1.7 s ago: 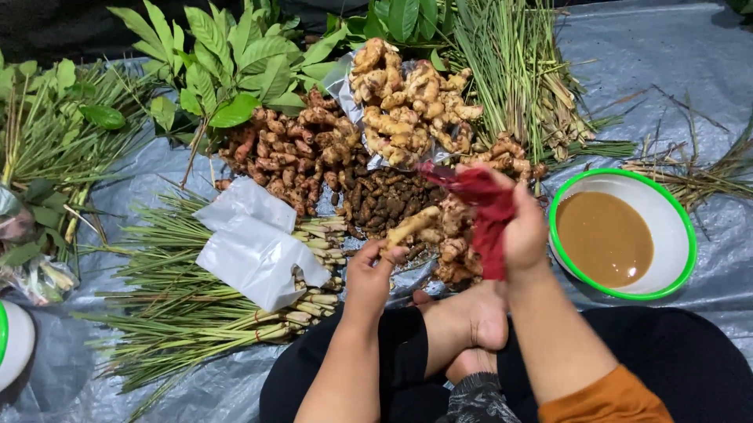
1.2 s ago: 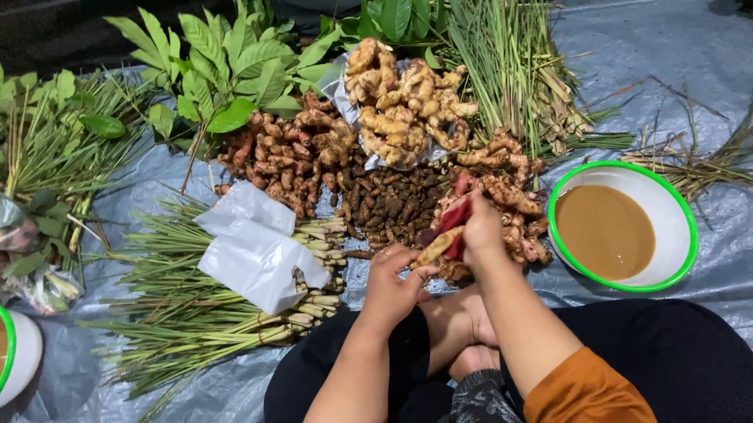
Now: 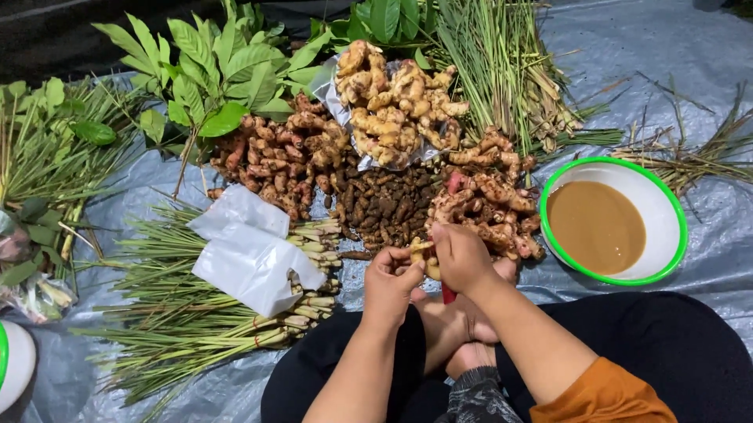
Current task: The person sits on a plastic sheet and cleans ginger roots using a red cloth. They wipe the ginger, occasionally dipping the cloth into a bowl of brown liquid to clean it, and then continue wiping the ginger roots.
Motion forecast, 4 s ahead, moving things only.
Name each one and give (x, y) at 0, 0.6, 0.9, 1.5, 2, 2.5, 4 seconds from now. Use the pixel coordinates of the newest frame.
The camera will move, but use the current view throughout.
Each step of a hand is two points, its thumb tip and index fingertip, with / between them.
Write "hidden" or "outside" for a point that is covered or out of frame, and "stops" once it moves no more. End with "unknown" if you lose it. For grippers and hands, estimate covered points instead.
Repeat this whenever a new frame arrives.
red cloth: (448, 291) (437, 257) (431, 240) (408, 230) (430, 225) (476, 213) (533, 246)
slender yellow ginger root: (425, 257) (411, 253) (416, 237) (409, 268) (426, 257) (411, 241) (353, 101)
left hand: (425, 264)/(412, 255) (409, 256)/(399, 243) (421, 251)/(413, 246) (423, 264)/(409, 262) (424, 267)/(412, 255) (409, 250)/(401, 243) (376, 106)/(348, 103)
right hand: (434, 229)/(444, 253) (421, 244)/(420, 247) (442, 219)/(433, 238) (407, 243)/(411, 243) (440, 218)/(418, 223) (495, 184)/(484, 197) (552, 233)/(532, 224)

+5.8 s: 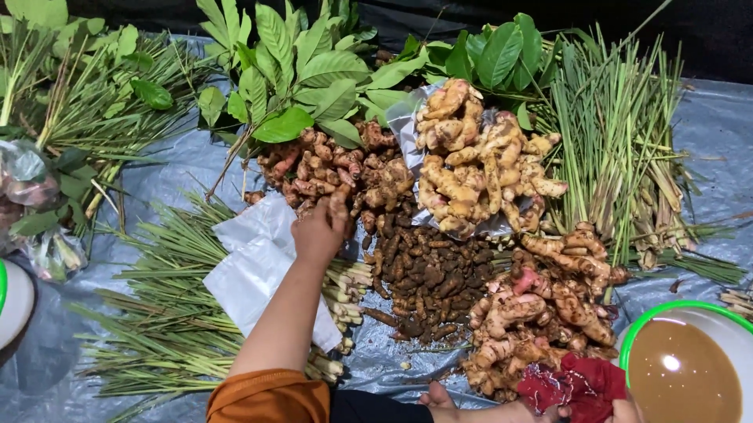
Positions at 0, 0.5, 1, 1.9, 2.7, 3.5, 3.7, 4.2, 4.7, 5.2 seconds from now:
red cloth: hidden hidden (579, 381) (500, 357) (428, 325) (506, 329) (475, 317) (490, 344) (454, 378) (449, 389)
knobby branched yellow ginger root: (389, 184) (389, 184) (386, 184) (368, 276) (399, 319) (436, 343) (429, 343) (427, 364) (420, 396) (423, 411)
small reddish-brown root: (339, 207) hidden hidden (364, 257) stops
left hand: (340, 215)/(327, 202) (382, 200)/(370, 175) (391, 195)/(378, 186) (345, 284)/(343, 278) (431, 324)/(409, 310) (424, 351)/(405, 323) (423, 349)/(404, 321) (413, 370)/(410, 339) (410, 398)/(414, 368) (399, 399)/(413, 367)

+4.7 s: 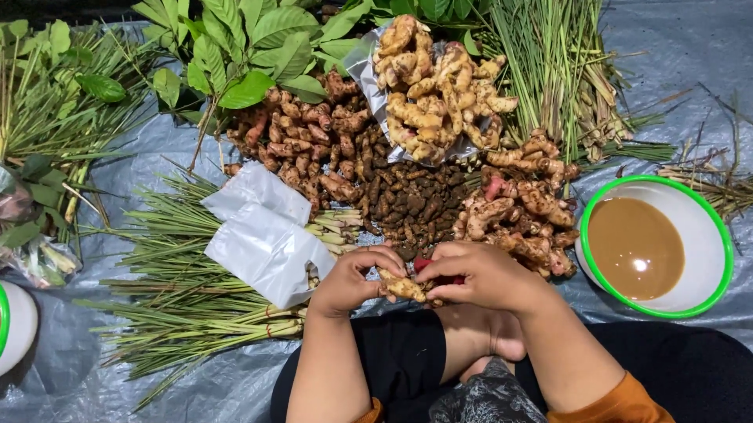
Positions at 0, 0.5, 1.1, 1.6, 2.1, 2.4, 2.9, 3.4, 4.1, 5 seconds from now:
red cloth: (433, 271) (431, 280) (447, 239) (456, 244) (452, 245) (440, 235) (428, 239) (451, 234) (465, 237) (440, 255)
knobby branched yellow ginger root: (407, 287) (412, 298) (378, 286) (389, 268) (381, 216) (394, 217) (390, 211) (381, 212) (425, 226) (410, 256)
left hand: (400, 299)/(400, 276) (391, 304)/(399, 277) (355, 282)/(367, 255) (372, 260)/(373, 236) (366, 223)/(351, 216) (381, 233)/(362, 217) (383, 230)/(361, 217) (366, 227)/(356, 219) (419, 249)/(404, 234) (415, 275)/(399, 256)
right hand: (433, 296)/(422, 283) (424, 296)/(423, 292) (444, 257)/(437, 247) (448, 243)/(439, 221) (461, 231)/(448, 220) (416, 236)/(424, 211) (419, 236)/(417, 238) (434, 245)/(434, 241) (482, 222)/(475, 193) (444, 258)/(443, 244)

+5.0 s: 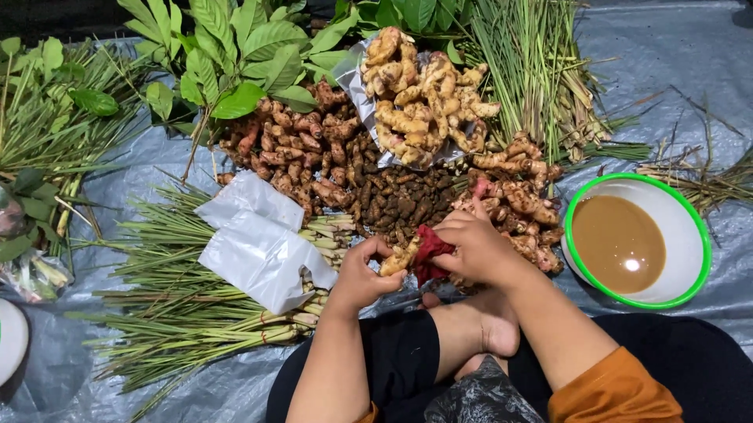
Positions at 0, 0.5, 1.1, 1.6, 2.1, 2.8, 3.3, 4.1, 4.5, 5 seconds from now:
red cloth: (431, 254) (437, 239) (435, 251) (409, 237) (433, 223) (414, 238) (443, 188) (408, 222) (410, 237) (431, 227)
knobby branched yellow ginger root: (401, 256) (400, 243) (406, 254) (383, 234) (399, 237) (393, 253) (399, 229) (379, 224) (406, 207) (426, 198)
left hand: (407, 274)/(391, 256) (402, 263)/(383, 249) (406, 275)/(391, 259) (390, 247)/(371, 241) (403, 256)/(379, 249) (415, 266)/(394, 250) (396, 248)/(382, 243) (385, 246)/(375, 234) (396, 243)/(393, 240) (375, 230)/(370, 222)
right hand: (434, 257)/(433, 243) (443, 258)/(441, 231) (438, 252)/(430, 242) (399, 253)/(415, 219) (424, 236)/(421, 213) (419, 259)/(407, 221) (460, 181)/(451, 178) (402, 221)/(406, 217) (393, 231)/(401, 211) (426, 230)/(428, 210)

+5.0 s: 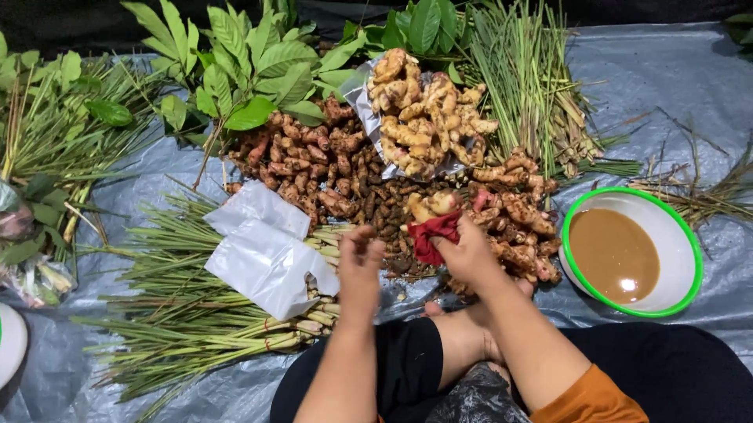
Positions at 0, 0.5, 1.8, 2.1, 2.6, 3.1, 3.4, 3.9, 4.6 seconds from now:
red cloth: (434, 236) (427, 247) (445, 249) (446, 250) (475, 239) (446, 255) (439, 253) (431, 265) (441, 259)
knobby branched yellow ginger root: (431, 208) (415, 228) (429, 255) (423, 255) (427, 255) (411, 248) (404, 243) (392, 245) (368, 240)
left hand: (382, 238)/(376, 230) (418, 253)/(410, 252) (427, 262)/(417, 252) (431, 261)/(417, 251) (424, 262)/(410, 251) (417, 257)/(375, 206) (386, 229)/(407, 236) (396, 247)/(393, 234) (348, 233)/(365, 221)
right hand: (430, 239)/(432, 219) (417, 249)/(426, 249) (435, 264)/(436, 252) (435, 251)/(435, 249) (484, 225)/(478, 220) (440, 264)/(442, 257) (422, 275)/(435, 261) (425, 275)/(428, 267) (458, 263)/(450, 253)

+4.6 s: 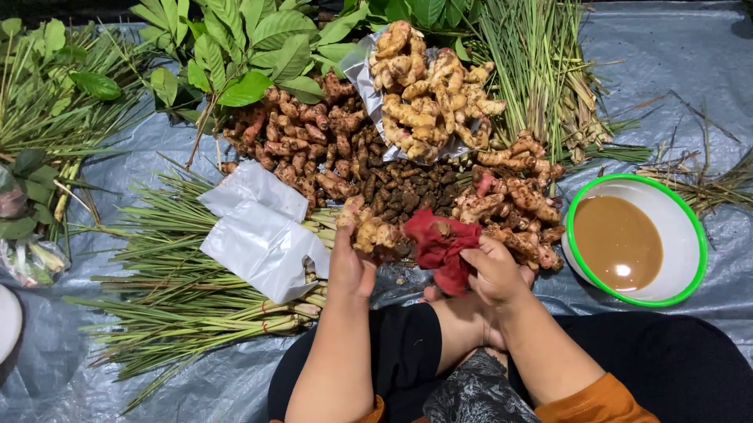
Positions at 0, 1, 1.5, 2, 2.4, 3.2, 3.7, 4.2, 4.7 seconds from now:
red cloth: (444, 248) (459, 240) (459, 240) (455, 243) (463, 226) (460, 220) (404, 253) (411, 256) (433, 252)
knobby branched yellow ginger root: (368, 228) (368, 227) (368, 227) (369, 229) (387, 237) (425, 249) (419, 262) (414, 277) (409, 244)
left hand: (349, 220)/(366, 208) (353, 221)/(367, 216) (353, 222)/(368, 218) (354, 221)/(367, 212) (355, 227)/(386, 210) (441, 285)/(427, 234) (437, 293)/(436, 272) (428, 289)/(426, 260) (413, 248)/(410, 241)
right hand: (461, 253)/(452, 242) (457, 241)/(456, 241) (450, 247)/(452, 240) (453, 239)/(454, 248) (472, 248)/(476, 232) (461, 208)/(439, 216) (411, 242)/(420, 254) (421, 281)/(412, 266) (431, 248)/(428, 231)

